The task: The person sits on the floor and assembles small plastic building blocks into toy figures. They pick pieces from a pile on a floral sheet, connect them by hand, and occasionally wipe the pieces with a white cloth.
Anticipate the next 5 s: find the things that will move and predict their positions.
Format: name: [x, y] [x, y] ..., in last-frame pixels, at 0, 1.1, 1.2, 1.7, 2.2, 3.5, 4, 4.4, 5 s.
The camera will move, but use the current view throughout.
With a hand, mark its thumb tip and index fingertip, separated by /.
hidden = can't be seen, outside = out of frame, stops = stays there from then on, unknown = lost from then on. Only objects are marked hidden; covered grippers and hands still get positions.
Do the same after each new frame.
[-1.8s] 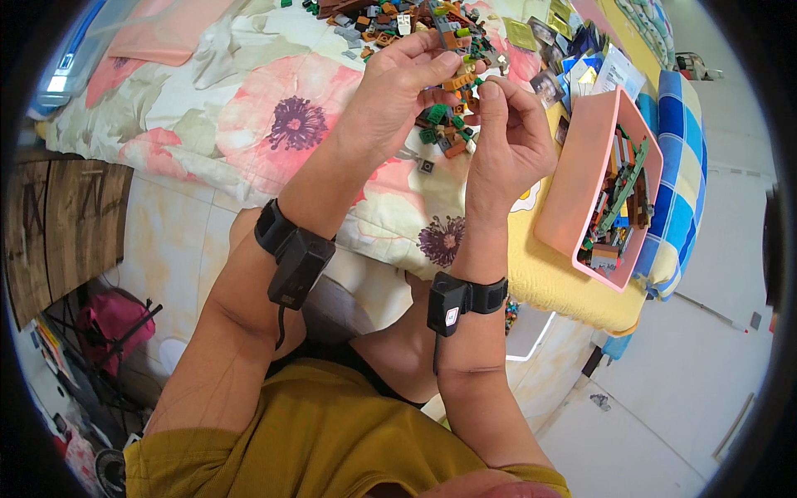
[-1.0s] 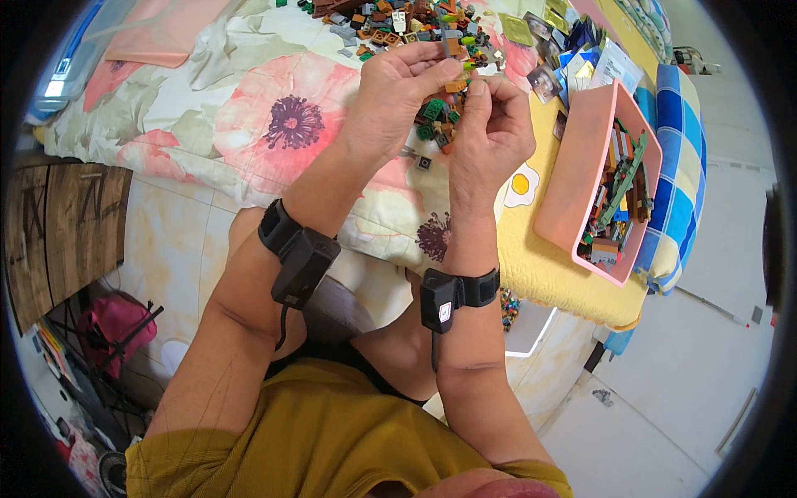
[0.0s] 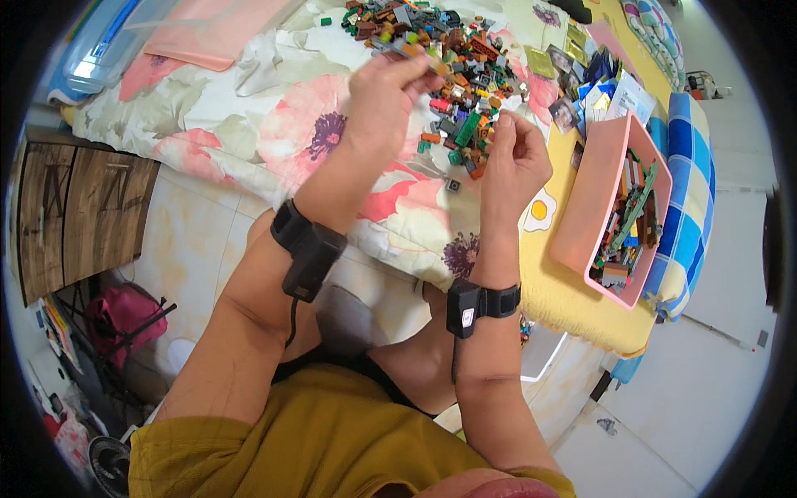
long multicolored block assembly: [412, 51] [390, 72] [396, 79] [415, 86] [411, 79] [416, 84] [411, 73] [420, 71] [433, 73]
small green and lime block: hidden hidden hidden hidden hidden [426, 138] [460, 109] [475, 102] [475, 108]
left hand: [417, 57]/[423, 51] [392, 82]/[399, 63] [400, 86]/[408, 67] [413, 89]/[424, 74] [412, 88]/[422, 74] [412, 86]/[423, 67] [410, 74]/[421, 61] [421, 75]/[433, 60] [435, 80]/[442, 58]
right hand: [508, 119]/[503, 117] [455, 132]/[456, 121] [458, 133]/[458, 123] [450, 136]/[453, 126] [516, 110]/[510, 109] [436, 147]/[437, 137] [463, 116]/[462, 118] [480, 109]/[479, 115] [480, 115]/[480, 124]

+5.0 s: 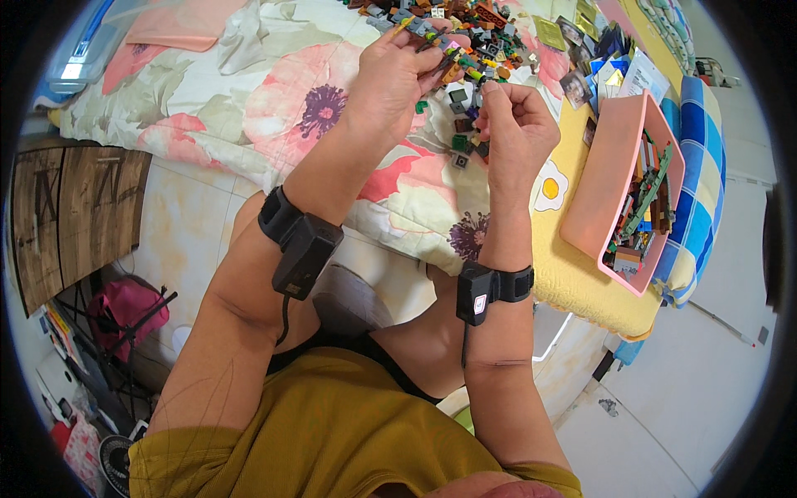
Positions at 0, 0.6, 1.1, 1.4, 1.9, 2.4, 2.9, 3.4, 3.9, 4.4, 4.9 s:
long multicolored block assembly: [436, 40] [446, 39] [456, 50] [460, 54] [465, 58] [466, 60] [476, 66] [481, 70] [493, 72] [464, 66] [454, 63]
left hand: [438, 47]/[445, 24] [440, 44]/[458, 31] [450, 47]/[465, 30] [452, 52]/[469, 37] [460, 56]/[476, 43] [460, 59]/[478, 46] [467, 66]/[483, 50] [479, 70]/[488, 55] [489, 89]/[495, 69] [474, 79]/[474, 66] [475, 75]/[473, 62]
right hand: [489, 85]/[489, 95] [507, 82]/[512, 90] [499, 89]/[504, 93] [506, 87]/[506, 78] [505, 89]/[499, 87] [528, 86]/[518, 86] [518, 89]/[516, 82] [517, 92]/[517, 84] [519, 84]/[516, 91] [508, 91]/[500, 73] [524, 89]/[522, 83]

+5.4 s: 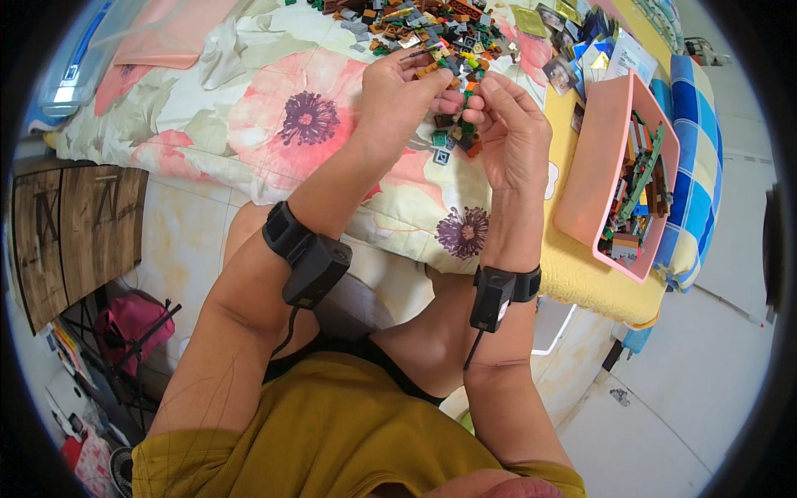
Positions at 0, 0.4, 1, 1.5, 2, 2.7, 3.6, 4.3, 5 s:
long multicolored block assembly: [431, 59] [434, 59] [447, 65] [447, 64] [451, 67] [463, 73] [455, 69] [460, 67] [465, 65]
left hand: [447, 72]/[447, 62] [446, 71]/[444, 60] [454, 82]/[447, 59] [454, 83]/[456, 63] [453, 84]/[454, 63] [453, 90]/[461, 73] [455, 85]/[464, 73] [460, 80]/[467, 76] [467, 86]/[470, 74]
right hand: [492, 83]/[487, 75] [472, 84]/[473, 76] [469, 92]/[471, 87] [472, 93]/[473, 85] [472, 95]/[474, 90] [471, 94]/[473, 89] [470, 89]/[475, 83] [492, 81]/[495, 76] [490, 81]/[493, 80]

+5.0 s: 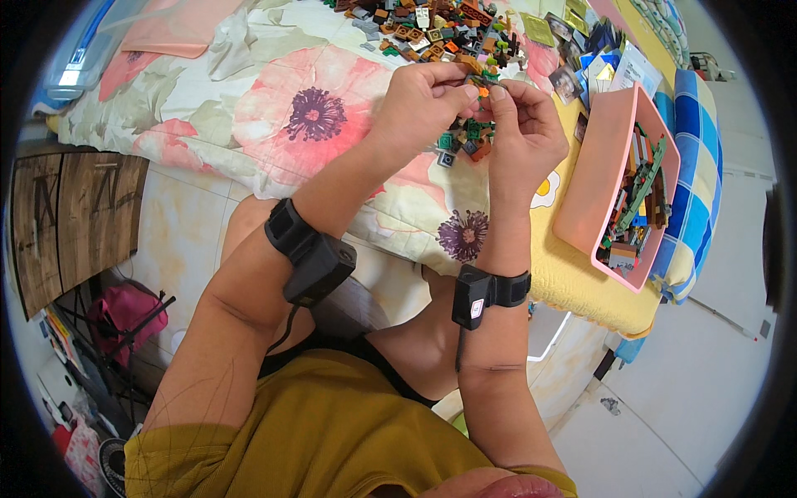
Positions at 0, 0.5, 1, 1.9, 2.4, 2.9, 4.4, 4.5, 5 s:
long multicolored block assembly: [476, 70] [471, 73] [459, 68] [397, 48] [291, 47] [309, 52] stops
left hand: [475, 90]/[478, 79] [468, 92]/[473, 88] [462, 83]/[468, 84] [397, 59]/[399, 57] [336, 44]/[335, 46] [415, 91]/[424, 102] [445, 63]/[449, 72] [442, 64]/[448, 74] [476, 94]/[473, 81]
right hand: [498, 87]/[501, 86] [483, 92]/[488, 92] [475, 88]/[480, 82] [520, 100]/[521, 92] [486, 83]/[485, 76] [498, 82]/[496, 75] [477, 92]/[483, 86] [485, 90]/[491, 84] [501, 87]/[499, 72]

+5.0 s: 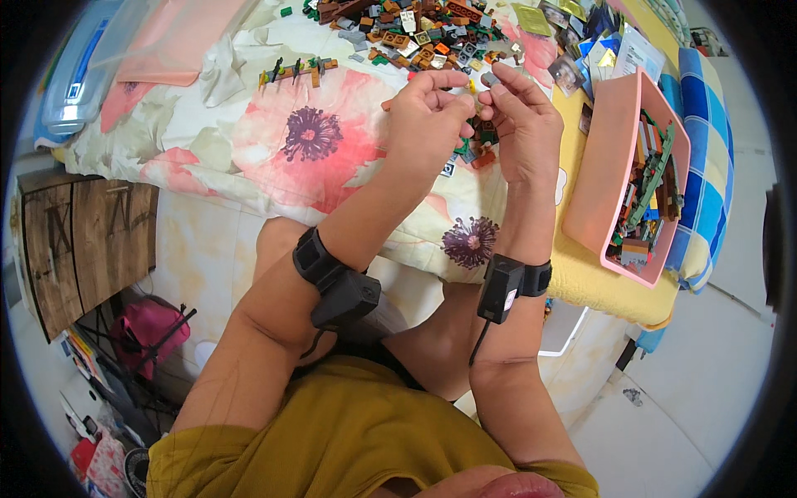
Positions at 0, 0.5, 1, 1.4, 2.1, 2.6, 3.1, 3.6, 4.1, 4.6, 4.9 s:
long green plate: [464, 127] [464, 127] [464, 127] [464, 124] [492, 100] [493, 98] [496, 99] [502, 103] [501, 109] [503, 112] [504, 117]
small gray block: [489, 80] [478, 84] [408, 54] [427, 53] [472, 78] [471, 74] [474, 83] [476, 85] [479, 94] stops
left hand: [470, 97]/[466, 83] [476, 91]/[480, 78] [396, 42]/[410, 55] [411, 47]/[418, 59] [458, 78]/[475, 66] [456, 73]/[472, 67] [462, 82]/[479, 67] [467, 85]/[482, 67] [470, 90]/[484, 73] [473, 90]/[483, 77] [476, 96]/[487, 83]
right hand: [496, 86]/[493, 70] [495, 91]/[484, 79] [522, 88]/[512, 80] [459, 137]/[475, 114] [490, 104]/[487, 97] [495, 102]/[489, 95] [497, 105]/[492, 95] [501, 111]/[498, 98] [498, 117]/[497, 106] stops

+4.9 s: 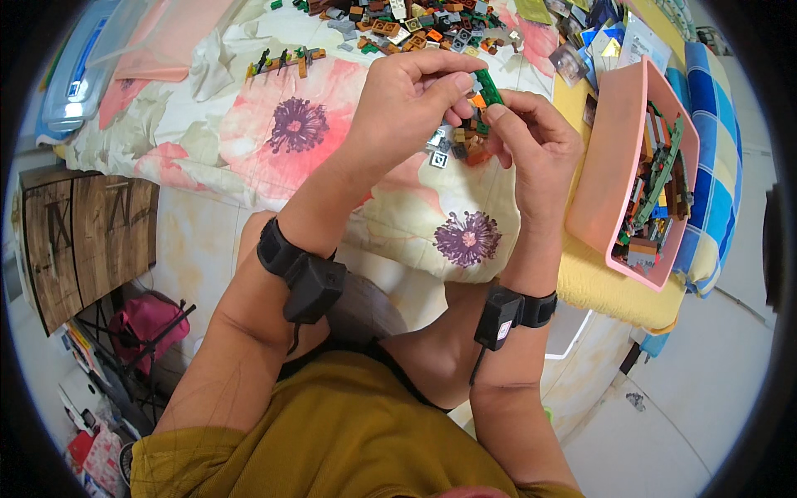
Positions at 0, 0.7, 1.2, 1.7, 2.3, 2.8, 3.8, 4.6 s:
long green plate: [492, 96] [499, 106] [503, 106] [481, 92] [405, 54] [395, 61] [383, 73] [386, 87]
left hand: [468, 81]/[481, 68] [476, 91]/[485, 80] [477, 89]/[485, 79] [463, 73]/[472, 71] [392, 19]/[408, 33] [391, 25]/[408, 38] [385, 35]/[402, 52] [390, 49]/[406, 64]
right hand: [497, 107]/[493, 97] [484, 102]/[486, 97] [487, 99]/[486, 97] [486, 91]/[472, 96] [514, 105]/[510, 99] [482, 142]/[481, 131] [509, 134]/[506, 130] [478, 73]/[475, 65]

